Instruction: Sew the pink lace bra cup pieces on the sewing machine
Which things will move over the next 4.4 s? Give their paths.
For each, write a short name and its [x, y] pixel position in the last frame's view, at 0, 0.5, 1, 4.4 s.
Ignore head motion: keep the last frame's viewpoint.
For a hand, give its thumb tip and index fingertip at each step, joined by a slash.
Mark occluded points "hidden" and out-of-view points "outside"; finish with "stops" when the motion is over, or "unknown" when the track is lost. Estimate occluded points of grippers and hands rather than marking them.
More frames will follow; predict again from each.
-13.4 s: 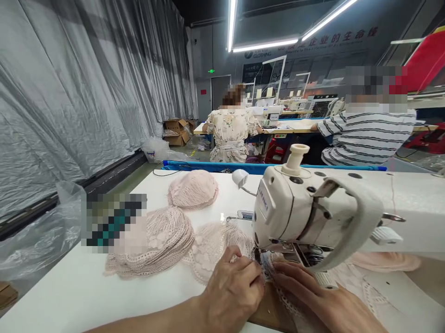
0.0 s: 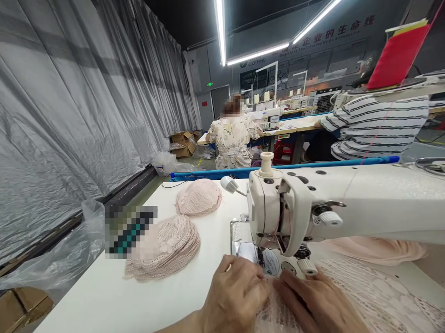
pink lace bra cup piece: [275, 310] [271, 307] [258, 286] [249, 242]
left hand: [264, 284]/[266, 289] [274, 297]/[274, 287] [251, 259]/[247, 248] [246, 254]/[253, 254]

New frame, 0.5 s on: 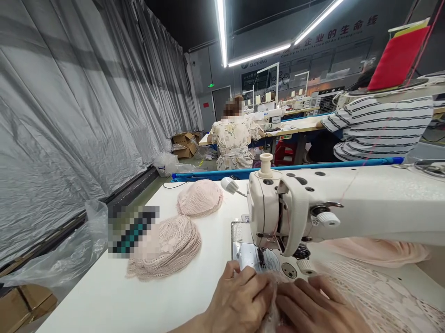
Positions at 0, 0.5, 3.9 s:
pink lace bra cup piece: [271, 307] [258, 287] [249, 243]
left hand: [274, 297]/[274, 288] [251, 260]/[247, 249] [246, 255]/[253, 255]

